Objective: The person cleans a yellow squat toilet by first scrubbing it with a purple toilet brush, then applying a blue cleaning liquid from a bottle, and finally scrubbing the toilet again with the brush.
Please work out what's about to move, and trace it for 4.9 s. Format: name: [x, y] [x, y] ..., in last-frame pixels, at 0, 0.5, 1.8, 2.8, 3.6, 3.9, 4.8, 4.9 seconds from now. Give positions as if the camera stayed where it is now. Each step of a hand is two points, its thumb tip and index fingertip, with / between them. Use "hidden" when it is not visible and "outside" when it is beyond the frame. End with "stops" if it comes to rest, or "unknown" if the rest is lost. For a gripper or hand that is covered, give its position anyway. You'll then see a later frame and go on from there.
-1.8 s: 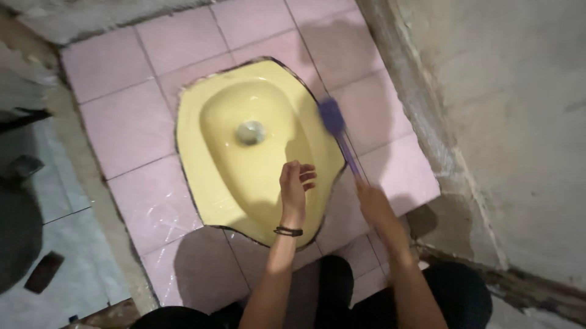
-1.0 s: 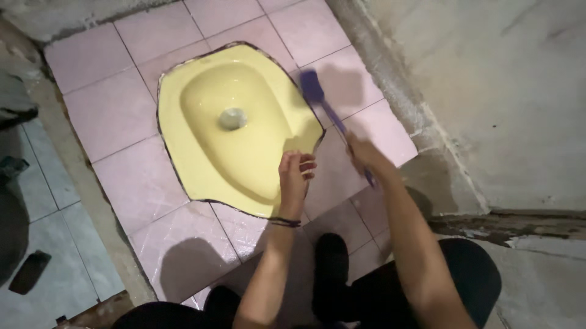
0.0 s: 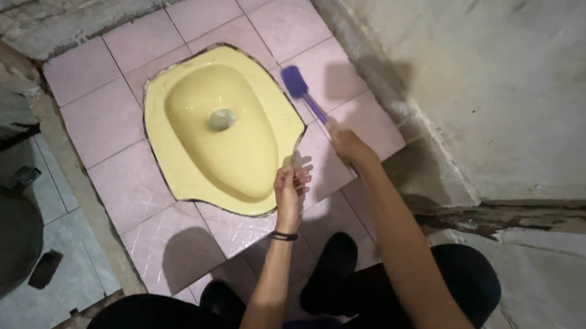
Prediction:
purple toilet brush: [320, 116] [347, 158] [316, 173] [316, 211] [319, 183] [309, 228] [309, 201] [310, 221]
left hand: [288, 170]/[297, 170] [283, 173]/[292, 174] [240, 216]/[253, 220] [232, 223]/[247, 225] [231, 227]/[247, 230] [236, 225]/[251, 228] [251, 221]/[261, 225] [249, 222]/[260, 226]
right hand: [332, 124]/[339, 152] [355, 169]/[357, 187] [325, 191]/[324, 215] [326, 226]/[324, 246] [326, 199]/[320, 222] [317, 245]/[313, 257] [315, 215]/[308, 237] [317, 239]/[310, 258]

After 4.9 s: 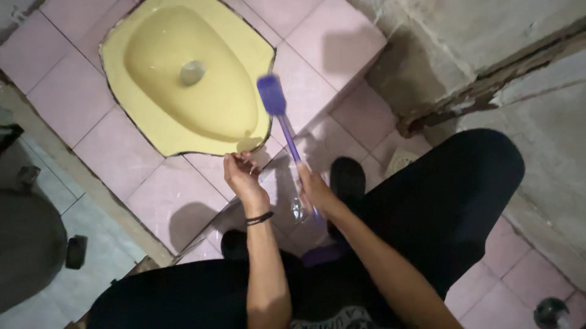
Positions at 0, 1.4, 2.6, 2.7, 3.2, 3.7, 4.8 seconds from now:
purple toilet brush: [292, 147] [294, 136] [294, 140] [297, 164] [290, 162] [300, 164] [329, 143]
left hand: [226, 156]/[239, 158] [227, 157]/[240, 158] [224, 157]/[236, 158] [224, 157]/[236, 158] [217, 164]/[229, 164] [207, 174]/[219, 174] [317, 179]/[312, 174]
right hand: [302, 163]/[300, 185] [298, 153]/[296, 157] [295, 151]/[297, 173] [297, 171]/[300, 195] [293, 175]/[298, 194] [301, 180]/[311, 197] [339, 149]/[341, 139]

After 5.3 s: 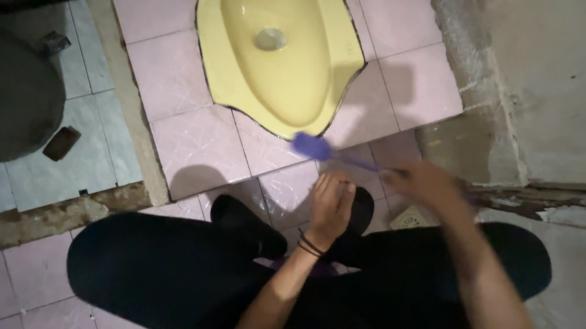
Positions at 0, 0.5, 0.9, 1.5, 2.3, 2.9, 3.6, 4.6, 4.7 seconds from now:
purple toilet brush: [374, 168] [355, 170] [353, 185] [320, 177] [269, 133] [279, 144] [298, 152] [273, 142] [306, 163]
left hand: [352, 183]/[349, 180] [331, 173]/[333, 174] [298, 170]/[308, 172] [256, 170]/[269, 169] [239, 172]/[252, 171] [231, 175]/[245, 174] [232, 176]/[246, 175] [249, 172]/[262, 172] [245, 173]/[260, 174]
right hand: [380, 175]/[388, 173] [358, 176]/[365, 169] [354, 194]/[361, 193] [322, 186]/[331, 185] [279, 146]/[289, 144] [283, 151]/[295, 155] [302, 163]/[313, 165] [283, 155]/[298, 160] [310, 175]/[325, 184]

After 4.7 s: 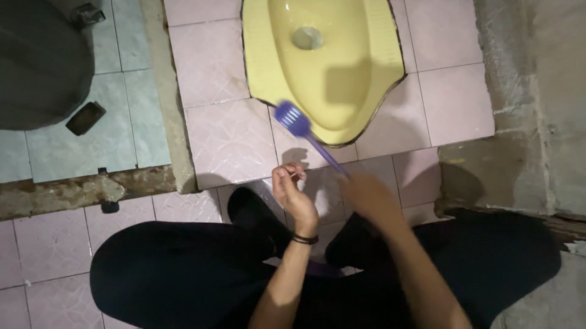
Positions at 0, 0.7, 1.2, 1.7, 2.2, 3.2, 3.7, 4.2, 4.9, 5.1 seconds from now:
purple toilet brush: [336, 165] [351, 183] [326, 163] [310, 148] [314, 151] [360, 194] [335, 167] [309, 147] [319, 153] [326, 168]
left hand: [281, 169]/[294, 172] [281, 171]/[294, 172] [279, 171]/[292, 173] [278, 171]/[293, 171] [280, 171]/[294, 173] [281, 173]/[294, 175] [281, 174]/[294, 175] [286, 173]/[299, 174] [321, 177]/[331, 168] [336, 182]/[344, 179]
right hand: [340, 178]/[351, 190] [354, 196]/[364, 203] [331, 178]/[342, 185] [313, 164]/[321, 163] [317, 169]/[324, 172] [364, 208]/[373, 213] [339, 181]/[349, 189] [314, 161]/[322, 166] [324, 166]/[331, 172] [341, 187]/[340, 182]

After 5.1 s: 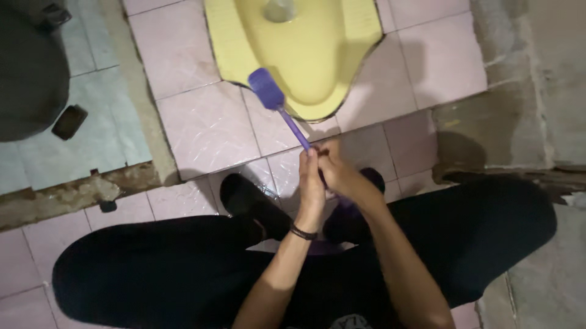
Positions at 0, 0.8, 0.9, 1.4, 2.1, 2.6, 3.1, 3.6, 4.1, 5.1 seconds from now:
purple toilet brush: [301, 139] [335, 159] [342, 153] [288, 137] [289, 143] [336, 123] [353, 98] [366, 71] [371, 64] [358, 94]
left hand: [311, 152]/[322, 149] [337, 169]/[332, 170] [340, 164]/[333, 166] [297, 143]/[274, 153] [288, 149]/[271, 162] [337, 131]/[324, 149] [356, 107]/[349, 122] [370, 78]/[359, 90] [375, 66]/[365, 78] [362, 99]/[356, 105]
right hand: [318, 157]/[319, 152] [395, 159]/[395, 159] [397, 159]/[396, 160] [389, 146]/[387, 145] [420, 106]/[425, 108] [435, 104]/[438, 108] [434, 104]/[437, 103] [429, 114]/[430, 111] [437, 117]/[438, 114] [433, 118]/[436, 119]

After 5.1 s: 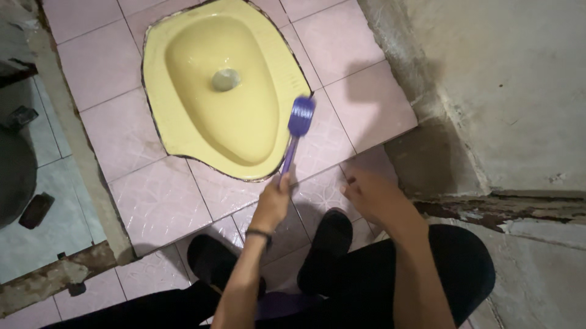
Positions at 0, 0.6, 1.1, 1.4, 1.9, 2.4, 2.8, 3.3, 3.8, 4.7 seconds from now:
purple toilet brush: [287, 164] [285, 173] [282, 187] [295, 138] [285, 160] [280, 181] [270, 188] [278, 164] [280, 162] [289, 145]
left hand: [288, 170]/[291, 172] [285, 178]/[288, 182] [282, 192]/[281, 208] [292, 150]/[289, 161] [287, 169]/[280, 177] [282, 187]/[274, 201] [273, 198]/[267, 214] [276, 177]/[272, 183] [281, 170]/[274, 179] [289, 157]/[287, 164]
right hand: [342, 187]/[349, 184] [346, 188]/[353, 184] [342, 193]/[348, 184] [339, 189]/[346, 183] [336, 190]/[343, 183] [337, 193]/[345, 184] [337, 193]/[344, 184] [330, 192]/[337, 184] [329, 192]/[338, 183] [332, 193]/[339, 188]

